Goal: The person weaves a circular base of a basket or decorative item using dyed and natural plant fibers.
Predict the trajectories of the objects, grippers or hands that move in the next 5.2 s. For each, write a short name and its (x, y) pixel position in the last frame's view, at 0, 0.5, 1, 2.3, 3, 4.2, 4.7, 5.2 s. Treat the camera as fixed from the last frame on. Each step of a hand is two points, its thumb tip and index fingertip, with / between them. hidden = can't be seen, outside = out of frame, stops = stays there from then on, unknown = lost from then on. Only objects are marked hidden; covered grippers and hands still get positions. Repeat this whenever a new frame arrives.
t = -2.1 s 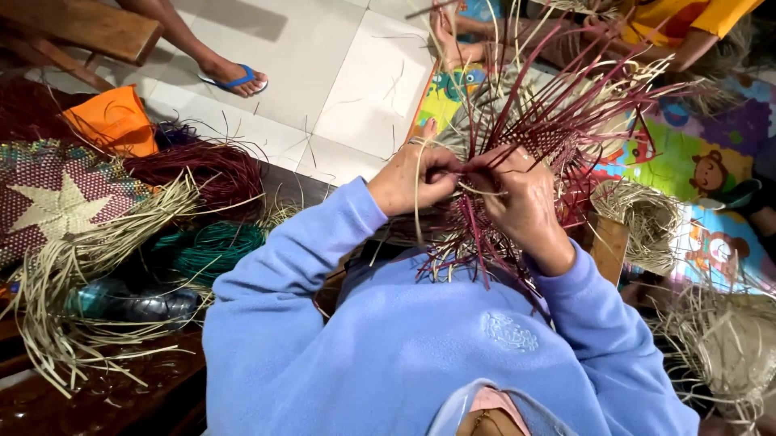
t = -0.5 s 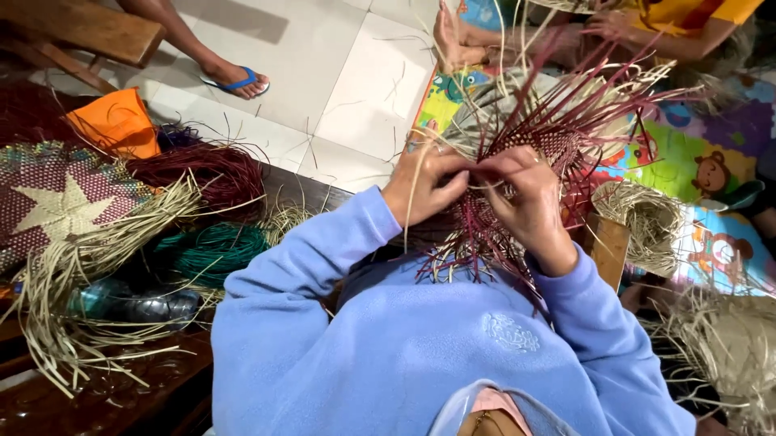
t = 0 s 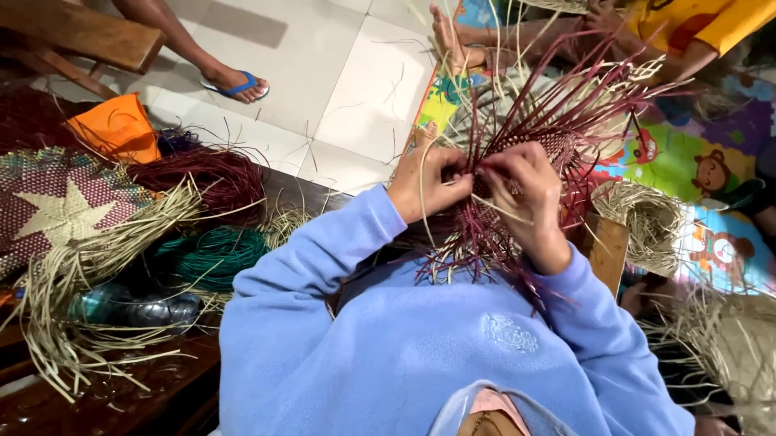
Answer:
maroon and cream star-patterned weaving with loose ends: (524, 170) (527, 168) (526, 168) (509, 182) (514, 169) stops
left hand: (468, 181)/(462, 172) (468, 178)/(463, 166) (467, 179)/(437, 116) (446, 179)/(438, 174) (447, 178)/(445, 183) (449, 178)/(452, 175) (451, 179)/(452, 171) (460, 182)/(451, 180)
right hand: (483, 170)/(487, 159) (482, 183)/(485, 168) (488, 198)/(485, 172) (422, 303)/(401, 290) (473, 199)/(471, 173) (462, 195)/(462, 180) (466, 171)/(471, 163) (473, 172)/(467, 164)

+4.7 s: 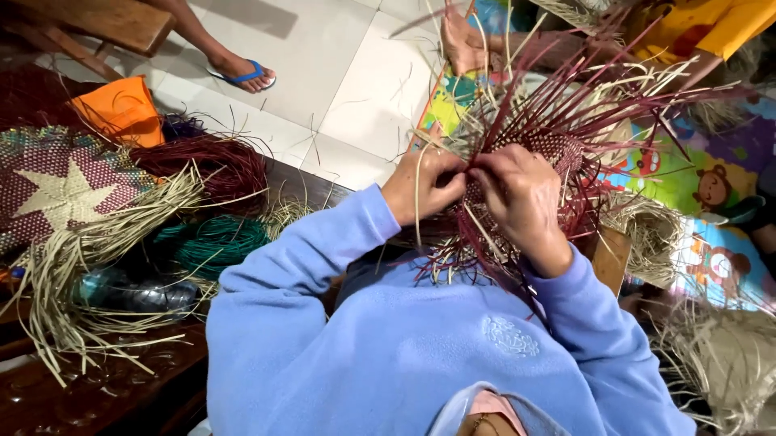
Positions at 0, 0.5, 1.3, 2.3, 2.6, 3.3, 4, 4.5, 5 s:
maroon and cream star-patterned weaving with loose ends: (527, 172) (529, 174) (526, 170) (525, 181) (520, 185) (514, 183) (518, 181) (516, 187) (511, 179)
left hand: (461, 180)/(461, 172) (469, 183)/(460, 181) (471, 175)/(471, 166) (470, 176)/(472, 174) (468, 178)/(467, 169) (461, 171)/(466, 163) (444, 175)/(452, 167) (455, 175)/(452, 172) (452, 172)/(446, 175)
right hand: (476, 172)/(481, 164) (483, 173)/(478, 165) (484, 210)/(478, 198) (437, 217)/(434, 203) (415, 281)/(395, 261) (415, 370)/(398, 354) (648, 185)/(654, 166) (651, 210)/(661, 224) (610, 242)/(612, 258)

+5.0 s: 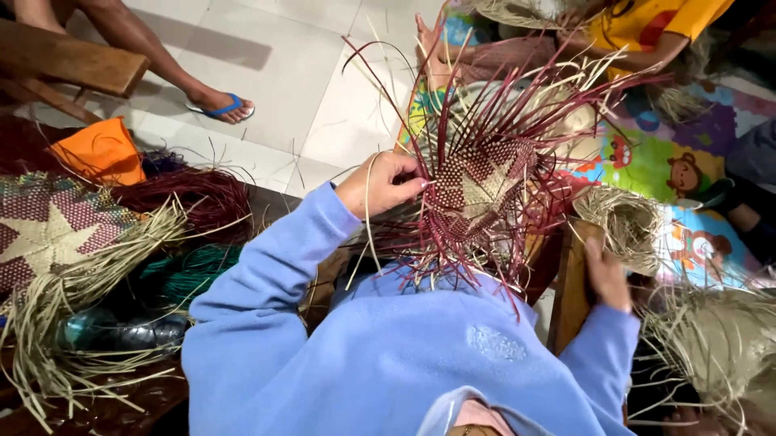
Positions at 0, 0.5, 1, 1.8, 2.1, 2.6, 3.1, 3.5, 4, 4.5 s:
maroon and cream star-patterned weaving with loose ends: (481, 188) (478, 184) (486, 204) (485, 194) stops
left hand: (424, 186)/(419, 189) (429, 173)/(422, 176) (439, 182)/(433, 178) (440, 185)/(433, 183) (434, 181)/(431, 191) (430, 189)/(428, 188) (435, 198)/(434, 199) (433, 199)/(429, 194) (434, 194)/(437, 182) (435, 196)/(440, 195)
right hand: (593, 240)/(598, 255) (581, 247)/(592, 257) (574, 256)/(591, 268) (448, 218)/(455, 203) (446, 224)/(447, 194) (449, 218)/(458, 187) (439, 210)/(438, 190) (441, 196)/(447, 187) (445, 194)/(444, 184) (442, 208)/(437, 194)

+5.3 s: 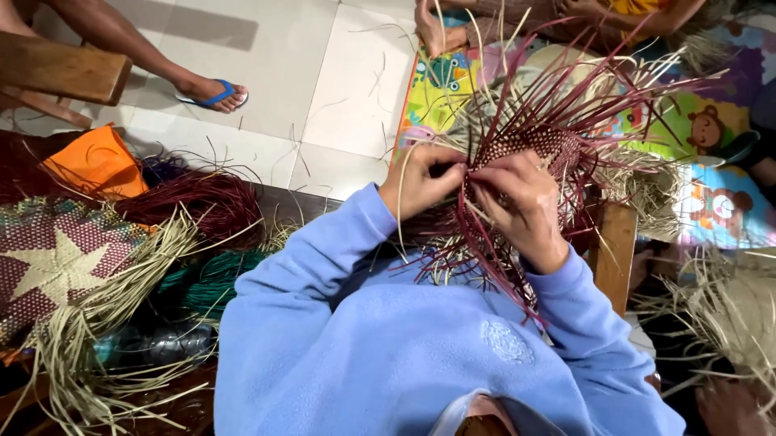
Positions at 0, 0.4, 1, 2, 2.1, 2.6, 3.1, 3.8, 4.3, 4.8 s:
maroon and cream star-patterned weaving with loose ends: (525, 170) (524, 169) (526, 171) (501, 178) (501, 178) (499, 180) (501, 179) (505, 181) (507, 181) (511, 183)
left hand: (462, 172)/(464, 160) (462, 170)/(463, 161) (465, 175)/(466, 164) (449, 194)/(446, 188) (454, 198)/(452, 192) (449, 196)/(450, 190) (451, 198)/(452, 192) (454, 204)/(454, 197) (456, 206)/(456, 199) (462, 211)/(460, 201)
right hand: (475, 185)/(477, 172) (471, 191)/(474, 175) (483, 169)/(484, 155) (448, 245)/(460, 239) (447, 245)/(461, 241) (502, 216)/(511, 198) (500, 210)/(503, 190) (495, 206)/(497, 187) stops

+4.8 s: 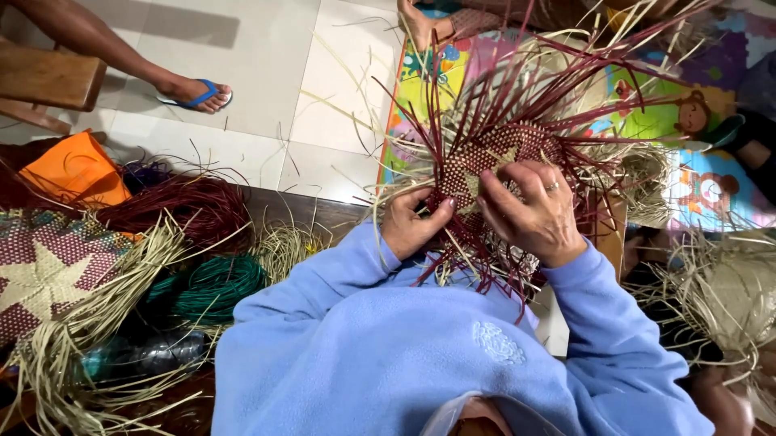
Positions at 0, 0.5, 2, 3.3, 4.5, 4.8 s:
maroon and cream star-patterned weaving with loose ends: (500, 174) (503, 176) (487, 170) (484, 173) (482, 178) (482, 180)
left hand: (452, 205)/(449, 194) (454, 206)/(450, 197) (450, 170)/(451, 183) (285, 194)/(283, 180) (375, 163)/(384, 158) (274, 198)/(264, 196)
right hand: (482, 197)/(482, 175) (479, 195)/(478, 172) (432, 236)/(440, 229) (422, 238)/(441, 235) (452, 198)/(456, 196) (448, 194)/(456, 192)

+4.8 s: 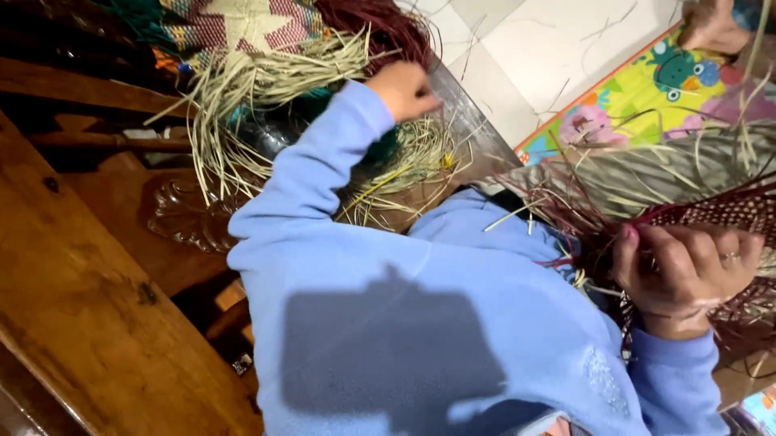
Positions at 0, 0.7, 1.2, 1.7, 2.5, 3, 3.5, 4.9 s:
maroon and cream star-patterned weaving with loose ends: (727, 252) (748, 240) (707, 254) stops
bundle of natural fibers with yellow tie: (406, 163) (409, 140) (410, 162) (398, 160) (393, 136) (394, 136) (406, 144) (393, 188)
left hand: (442, 111)/(430, 102) (428, 123)/(424, 107) (440, 155)/(447, 138) (434, 149)/(449, 147) (412, 104)/(423, 105) (415, 97)/(426, 95) (432, 113)/(445, 117) (418, 170)/(412, 156)
right hand: (632, 232)/(646, 236) (614, 224)/(626, 227) (557, 186)/(562, 168) (507, 161)/(497, 141) (503, 151)/(507, 119) (483, 161)/(479, 152) (464, 162)/(465, 158) unknown

